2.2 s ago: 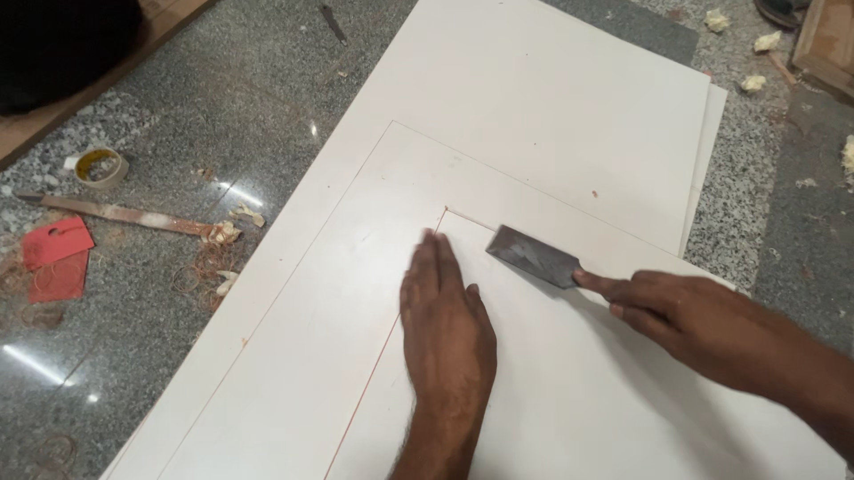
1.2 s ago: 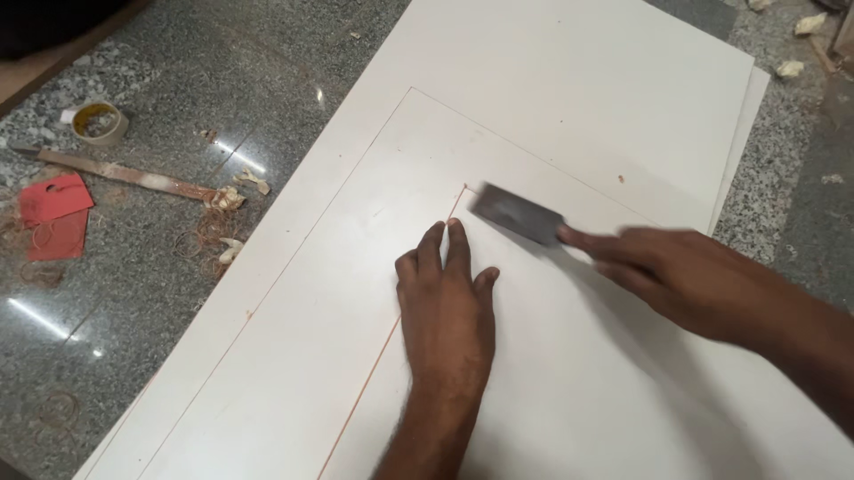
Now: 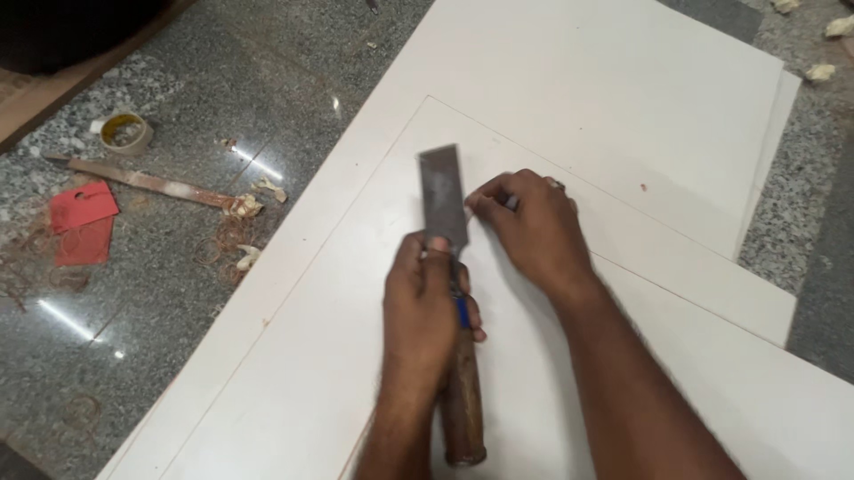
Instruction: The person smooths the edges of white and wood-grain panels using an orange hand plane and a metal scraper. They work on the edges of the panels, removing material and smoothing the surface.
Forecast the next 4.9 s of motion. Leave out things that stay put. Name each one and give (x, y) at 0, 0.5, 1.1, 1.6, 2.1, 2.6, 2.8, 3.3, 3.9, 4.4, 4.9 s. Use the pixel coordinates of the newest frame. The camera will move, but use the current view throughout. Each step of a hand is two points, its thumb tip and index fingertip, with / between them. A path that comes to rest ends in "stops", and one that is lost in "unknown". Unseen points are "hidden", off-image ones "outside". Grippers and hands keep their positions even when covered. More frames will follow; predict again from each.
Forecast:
wide metal chisel with wooden handle: (454, 296) (441, 337) (451, 331) (447, 331) (297, 423) outside outside outside outside outside outside
left hand: (439, 237)/(459, 245) (471, 315)/(437, 247) (478, 328)/(461, 261) (475, 327)/(455, 264) (352, 393)/(296, 311) outside outside outside outside outside/(365, 477) outside/(275, 451)
right hand: (481, 199)/(491, 190) (513, 196)/(510, 216) (480, 259)/(514, 245) (482, 253)/(508, 251) (499, 213)/(511, 226) (432, 372)/(475, 295) outside outside/(453, 454) outside/(456, 454) outside/(458, 455) outside/(491, 448)

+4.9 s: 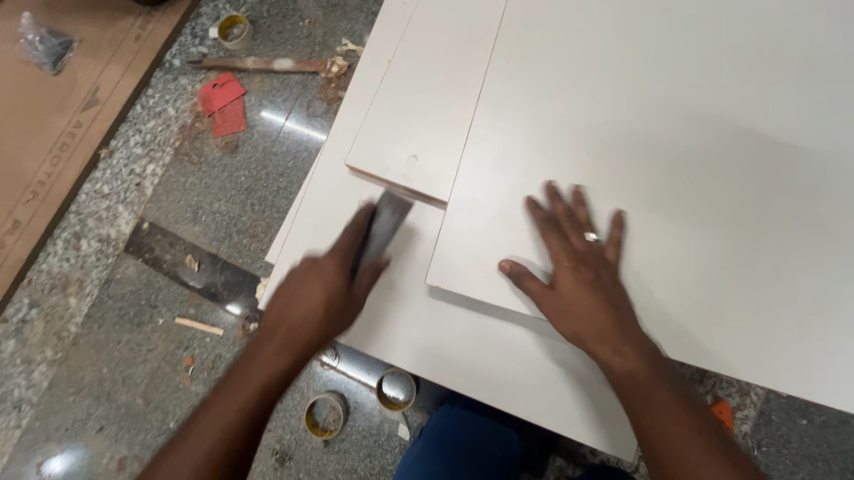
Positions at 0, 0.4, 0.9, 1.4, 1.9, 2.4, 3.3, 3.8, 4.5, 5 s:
wide metal chisel with wooden handle: (350, 269) (427, 306) (455, 225) (457, 139) (304, 309) (310, 282) (358, 282) (418, 305) (586, 356) (681, 392)
left hand: (388, 262)/(368, 205) (467, 292)/(449, 239) (493, 207)/(474, 157) (502, 91)/(477, 76) (370, 322)/(398, 265) (377, 311)/(409, 268) (422, 320)/(458, 278) (491, 359)/(522, 317) (647, 411)/(675, 364) (747, 453)/(798, 411)
right hand: (502, 267)/(534, 201) (493, 267)/(534, 202) (494, 266)/(536, 202) (491, 268)/(530, 204) (509, 263)/(536, 204) (498, 261)/(526, 205) (548, 255)/(556, 207) outside outside outside/(827, 401)

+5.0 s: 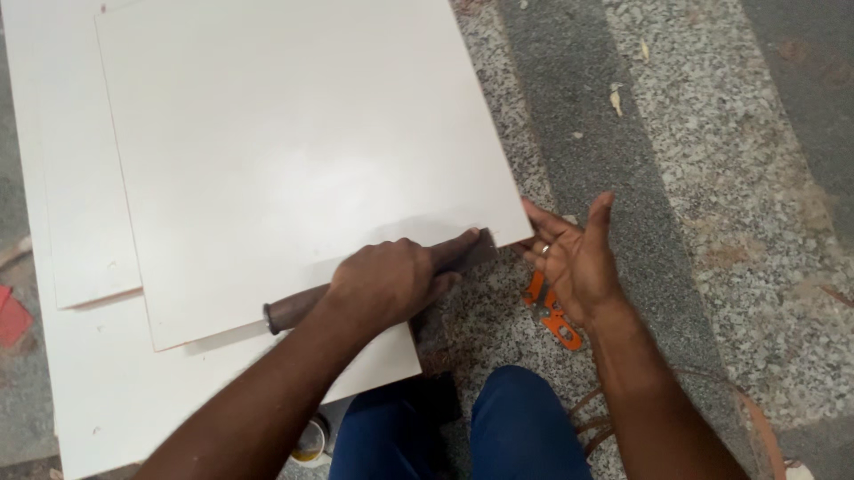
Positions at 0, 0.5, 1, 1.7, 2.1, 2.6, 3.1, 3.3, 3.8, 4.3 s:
wide metal chisel with wooden handle: (382, 283) (406, 295) (404, 442) (454, 355) (452, 335) (464, 299) stops
orange hand plane (edge trimmer): (552, 309) (552, 309) (552, 309) (552, 309) (552, 309) (540, 293) (576, 213) (593, 70) outside outside
left hand: (455, 287)/(474, 228) (479, 286)/(478, 224) (427, 446)/(419, 370) (454, 356)/(452, 336) (449, 353)/(445, 321) (526, 389)/(549, 365) (391, 87)/(360, 43) (392, 27)/outside (396, 7)/outside (397, 11)/outside
right hand: (615, 195)/(517, 199) (597, 215)/(519, 217) (541, 247)/(528, 243) (522, 236)/(509, 246) (514, 237)/(510, 252) (525, 307)/(571, 288) (573, 206)/(574, 198) (587, 59)/(591, 46) outside outside

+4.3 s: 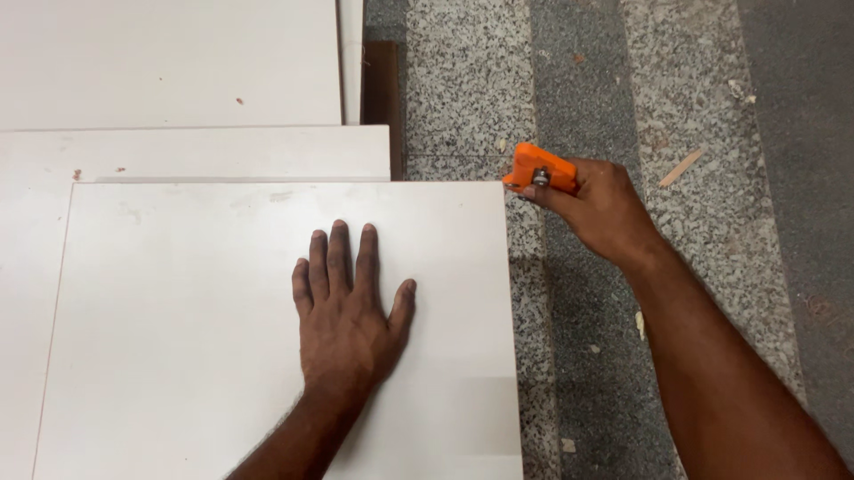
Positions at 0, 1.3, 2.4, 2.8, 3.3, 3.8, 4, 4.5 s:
orange hand plane (edge trimmer): (542, 171) (536, 233) (562, 333) (570, 439) (565, 363) (557, 343) (554, 344) (567, 424)
left hand: (407, 284)/(360, 229) (405, 278)/(357, 223) (388, 178)/(338, 125) (390, 174)/(347, 128) outside/(493, 475) outside/(490, 446) outside/(492, 450) outside/(488, 441)
right hand: (528, 193)/(542, 203) (536, 242)/(521, 218) (562, 320)/(547, 292) (583, 432)/(560, 391) (545, 349)/(546, 321) (545, 332)/(550, 315) (544, 333)/(553, 318) (559, 412)/(557, 379)

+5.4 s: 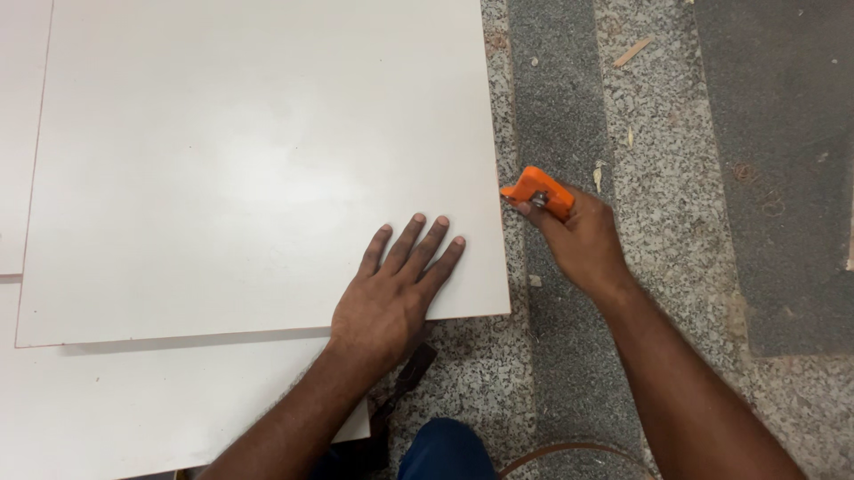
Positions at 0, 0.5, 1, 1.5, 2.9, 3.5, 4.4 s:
square white laminated panel: (264, 117) (264, 117) (264, 117) (247, 142) (250, 118) (250, 118) (269, 114)
orange hand plane (edge trimmer): (540, 195) (537, 232) (537, 379) (583, 260) (608, 114) (521, 244) (518, 146)
left hand: (414, 298)/(463, 238) (419, 295)/(463, 234) (421, 290)/(463, 231) (481, 250)/(484, 175) (516, 156)/(494, 97) (495, 137)/(489, 92) (391, 369)/(420, 243)
right hand: (517, 205)/(517, 195) (527, 243)/(528, 223) (544, 377)/(521, 353) (563, 254)/(559, 251) (586, 123)/(590, 125) (514, 249)/(515, 237) (500, 156)/(510, 155)

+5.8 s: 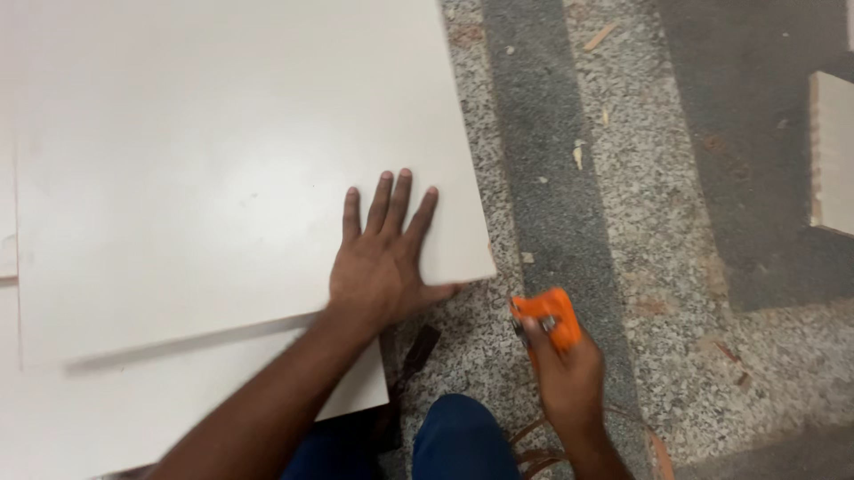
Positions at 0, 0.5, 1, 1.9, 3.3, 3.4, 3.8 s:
square white laminated panel: (233, 133) (237, 144) (255, 138) (242, 142) (186, 152) (184, 148) (180, 143)
orange hand plane (edge trimmer): (547, 323) (563, 162) (564, 114) (502, 202) (457, 231) (462, 235) (478, 294)
left hand: (462, 294)/(429, 191) (451, 194)/(447, 139) (471, 164)/(456, 111) (365, 221)/(354, 167) (355, 225)/(301, 183) (362, 217)/(307, 176) (358, 206)/(306, 168)
right hand: (528, 324)/(523, 311) (541, 170)/(540, 167) (548, 123)/(551, 125) (490, 208)/(492, 211) (448, 239)/(450, 223) (455, 244)/(454, 224) (480, 304)/(462, 277)

